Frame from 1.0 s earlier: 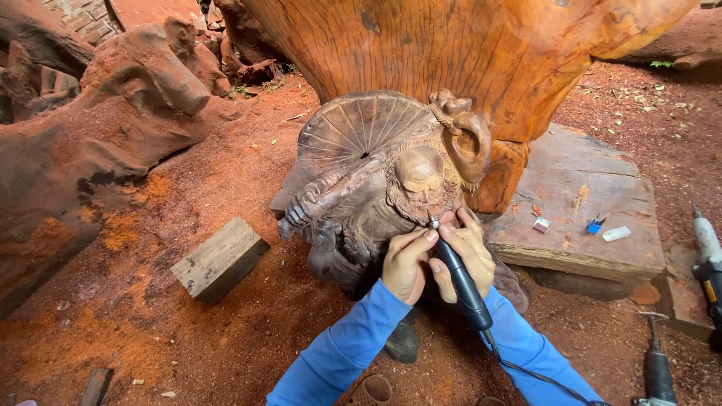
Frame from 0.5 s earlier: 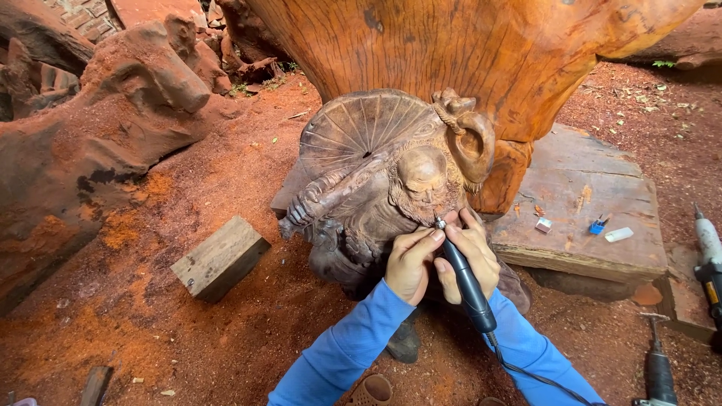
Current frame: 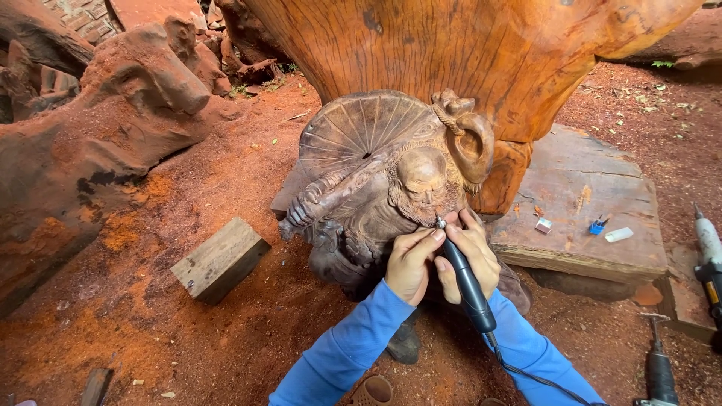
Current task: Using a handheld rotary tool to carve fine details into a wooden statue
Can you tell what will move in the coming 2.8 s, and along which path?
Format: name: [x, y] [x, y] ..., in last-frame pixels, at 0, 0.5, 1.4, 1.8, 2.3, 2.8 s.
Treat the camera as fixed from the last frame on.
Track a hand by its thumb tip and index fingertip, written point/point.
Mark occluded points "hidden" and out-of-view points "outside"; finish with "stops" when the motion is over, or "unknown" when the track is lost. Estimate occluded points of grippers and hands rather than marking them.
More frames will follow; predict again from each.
black handheld rotary tool: [467, 283] [467, 282] [462, 284] [466, 285] [467, 283] [481, 299]
left hand: [449, 229]/[457, 225] [450, 227]/[460, 225] [441, 231]/[450, 229] [442, 236]/[450, 233] [448, 231]/[457, 226] [456, 253]/[472, 236]
right hand: [439, 258]/[450, 229] [440, 255]/[450, 228] [430, 263]/[438, 231] [436, 262]/[444, 232] [438, 259]/[449, 229] [460, 300]/[470, 258]

